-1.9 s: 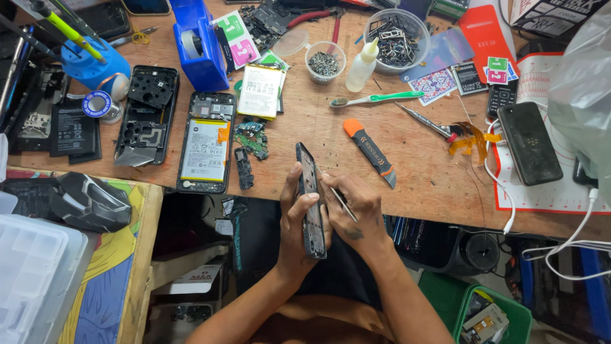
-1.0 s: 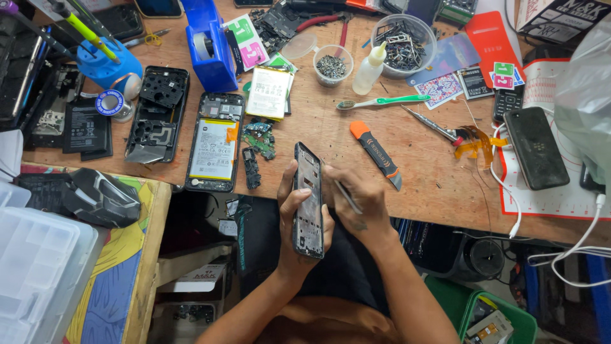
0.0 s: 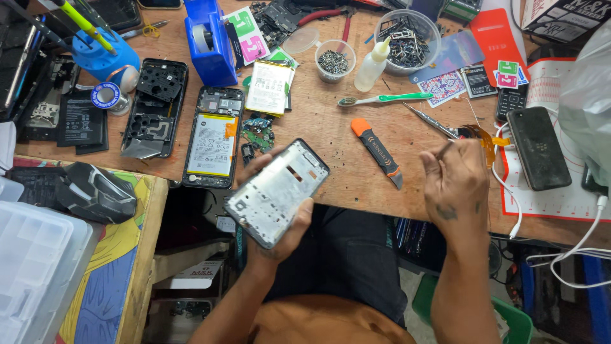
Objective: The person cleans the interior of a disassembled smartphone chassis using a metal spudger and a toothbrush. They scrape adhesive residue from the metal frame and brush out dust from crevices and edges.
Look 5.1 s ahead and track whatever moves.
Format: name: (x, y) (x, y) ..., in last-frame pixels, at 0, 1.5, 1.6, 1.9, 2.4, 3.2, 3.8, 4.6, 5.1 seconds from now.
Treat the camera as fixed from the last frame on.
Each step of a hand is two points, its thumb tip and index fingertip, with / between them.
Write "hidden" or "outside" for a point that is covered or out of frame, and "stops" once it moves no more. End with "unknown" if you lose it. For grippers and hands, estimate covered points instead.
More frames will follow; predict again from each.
smartphone chassis with silver metal plate: (277, 193) (190, 223) (193, 229) (181, 228) (279, 191) (286, 187) stops
thin metal spudger: (443, 150) (430, 137) stops
green and white toothbrush: (386, 98) (386, 98) (386, 98) (386, 98) (379, 101) (349, 185) (373, 155) (364, 172) (357, 176)
left hand: (307, 203)/(270, 156) (232, 224)/(171, 194) (234, 226)/(170, 198) (229, 228)/(161, 202) (309, 204)/(273, 165) (311, 195)/(276, 167) (309, 195)/(278, 170) (312, 194)/(279, 167) (314, 193)/(278, 164)
right hand: (424, 154)/(433, 158) (330, 230)/(323, 218) (329, 220)/(334, 181) (324, 211)/(325, 176) (389, 105)/(385, 92) (370, 199)/(348, 170) (384, 179)/(367, 149) (375, 190)/(357, 163) (371, 197)/(355, 169)

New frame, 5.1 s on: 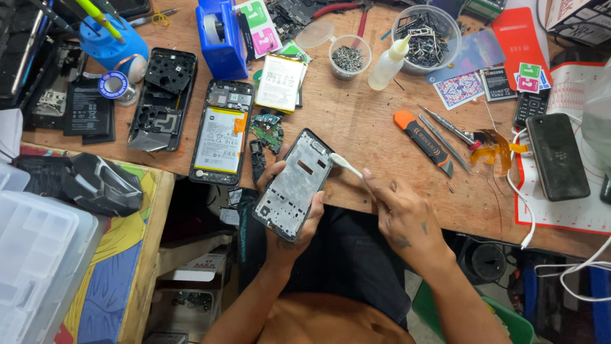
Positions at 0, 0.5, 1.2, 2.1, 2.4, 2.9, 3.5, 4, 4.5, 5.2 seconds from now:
smartphone chassis with silver metal plate: (294, 184) (291, 186) (306, 192) (311, 193) (310, 194) (307, 214) (317, 219) (318, 219) (313, 216) (299, 192)
green and white toothbrush: (367, 180) (345, 162) (369, 179) (372, 170) (375, 153) (347, 183) (373, 194) (381, 196) (414, 192) (365, 198)
left hand: (321, 196)/(286, 165) (319, 196)/(285, 164) (331, 205)/(303, 168) (335, 206)/(306, 168) (330, 205)/(306, 169) (320, 234)/(308, 189) (334, 238)/(318, 193) (334, 239)/(319, 194) (328, 227)/(312, 191) (291, 187)/(311, 157)
right hand: (379, 201)/(364, 172) (351, 173)/(337, 150) (382, 199)/(366, 170) (374, 186)/(363, 162) (365, 174)/(373, 160) (349, 197)/(370, 197) (361, 205)/(367, 200) (365, 207)/(371, 207) (392, 183)/(404, 206) (349, 210)/(342, 205)

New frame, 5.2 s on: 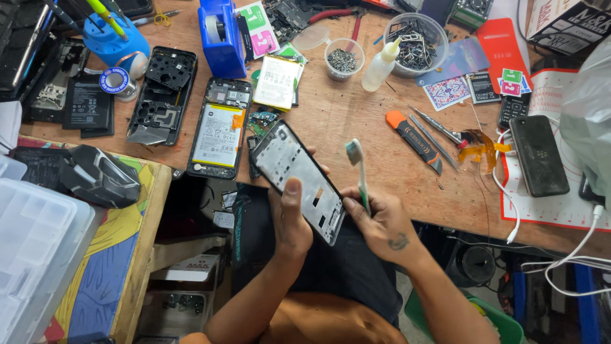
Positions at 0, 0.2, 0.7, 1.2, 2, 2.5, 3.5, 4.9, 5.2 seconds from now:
smartphone chassis with silver metal plate: (299, 183) (311, 175) (309, 166) (312, 161) (299, 162) (298, 158) (291, 162) (315, 196) (327, 207)
green and white toothbrush: (363, 188) (379, 182) (375, 179) (365, 230) (397, 235) (349, 261) (378, 220) (366, 245) (356, 195)
left hand: (291, 176)/(310, 150) (314, 198)/(337, 171) (289, 166)/(339, 162) (297, 163)/(339, 165) (290, 165)/(326, 163) (287, 180)/(329, 154) (287, 180)/(318, 161) (294, 189)/(331, 190) (328, 224)/(348, 215)
right hand: (346, 203)/(339, 199) (360, 189)/(354, 193) (364, 185)/(357, 183) (368, 242)/(366, 219) (404, 253)/(402, 224) (356, 269)/(347, 245) (383, 234)/(383, 209) (372, 262)/(365, 230) (358, 212)/(352, 184)

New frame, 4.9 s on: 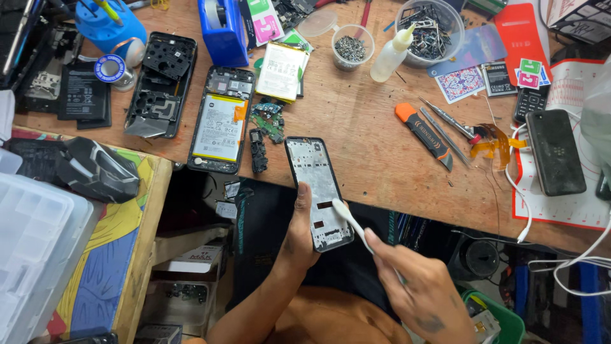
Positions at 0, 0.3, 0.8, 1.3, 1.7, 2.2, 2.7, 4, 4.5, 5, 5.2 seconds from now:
smartphone chassis with silver metal plate: (319, 194) (331, 206) (329, 209) (329, 208) (328, 211) (330, 209) (328, 211) (337, 235) (297, 206) (292, 200) (293, 207)
green and white toothbrush: (371, 246) (362, 194) (365, 185) (383, 180) (365, 188) (375, 245) (363, 169) (395, 165) (372, 183) (360, 214) (359, 192)
left hand: (298, 187)/(335, 188) (332, 224)/(352, 214) (325, 229)/(350, 210) (326, 228)/(351, 213) (328, 230)/(349, 214) (333, 227)/(343, 215) (326, 231)/(347, 211) (284, 237)/(345, 239) (333, 192)/(307, 148) (319, 185)/(312, 154) (322, 194)/(316, 162)
right hand: (377, 263)/(370, 231) (364, 211)/(358, 183) (367, 200)/(361, 175) (385, 200)/(382, 174) (370, 204)/(367, 177) (382, 265)/(379, 236) (365, 184)/(366, 162) (382, 186)/(377, 183) (361, 198)/(355, 190) (361, 222)/(356, 218) (365, 204)/(360, 206)

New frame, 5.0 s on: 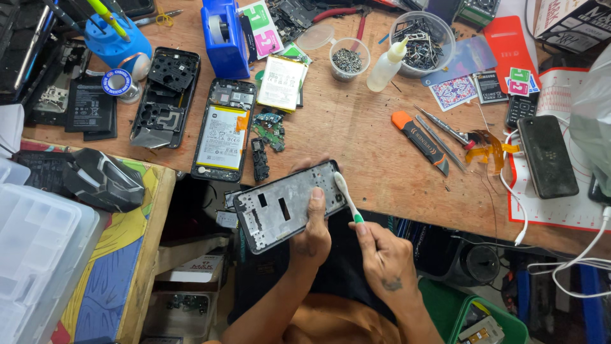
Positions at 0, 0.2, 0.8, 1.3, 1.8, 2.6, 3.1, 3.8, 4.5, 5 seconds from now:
smartphone chassis with silver metal plate: (291, 205) (292, 213) (279, 205) (282, 210) (318, 239) (303, 226) (297, 225) (333, 241) (293, 197) (302, 191)
green and white toothbrush: (358, 218) (357, 197) (382, 199) (365, 185) (382, 194) (385, 194) (375, 198) (365, 194) (386, 200) (356, 222)
left hand: (317, 190)/(309, 161) (320, 199)/(314, 169) (305, 202)/(301, 169) (310, 217)/(314, 183) (341, 227)/(342, 194) (329, 218)/(329, 186) (325, 217)/(325, 183) (347, 223)/(347, 193) (305, 198)/(315, 174) (301, 183)/(328, 177)
right hand: (360, 226)/(355, 222) (363, 208)/(358, 211) (379, 208)/(370, 206) (341, 201)/(340, 195) (353, 192)/(351, 191) (368, 191)/(362, 202) (356, 203)/(351, 201) (354, 203)/(363, 203) (375, 199)/(365, 204) (354, 227)/(364, 230)

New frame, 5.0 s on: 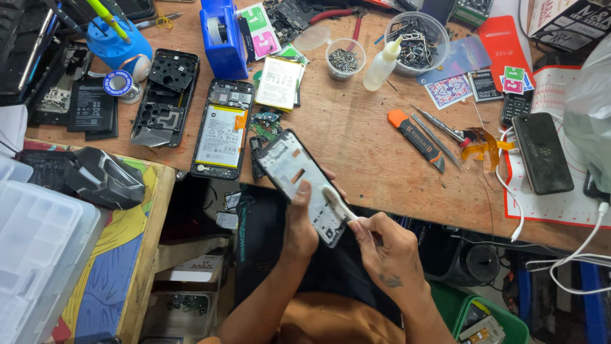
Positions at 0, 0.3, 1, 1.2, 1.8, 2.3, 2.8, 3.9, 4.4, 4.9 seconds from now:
smartphone chassis with silver metal plate: (303, 188) (301, 188) (285, 190) (290, 198) (325, 220) (307, 197) (352, 239) (334, 224) (334, 236) (332, 237)
green and white toothbrush: (355, 220) (365, 232) (361, 243) (360, 236) (378, 189) (371, 236) (380, 181) (346, 209) (388, 183) (389, 190)
left hand: (301, 180)/(328, 175) (295, 181)/(325, 177) (277, 187)/(311, 179) (288, 200)/(316, 184) (329, 210)/(350, 210) (288, 186)/(314, 160) (358, 242)/(366, 202) (309, 206)/(347, 202) (301, 213)/(354, 218) (301, 214)/(351, 214)
right hand: (353, 225)/(363, 228) (360, 234)/(375, 245) (361, 248)/(373, 255) (359, 242)/(369, 248) (376, 193)/(384, 196) (375, 246)/(376, 233) (382, 192)/(387, 184) (350, 218)/(351, 208) (364, 187)/(361, 169) (361, 194)/(360, 193)

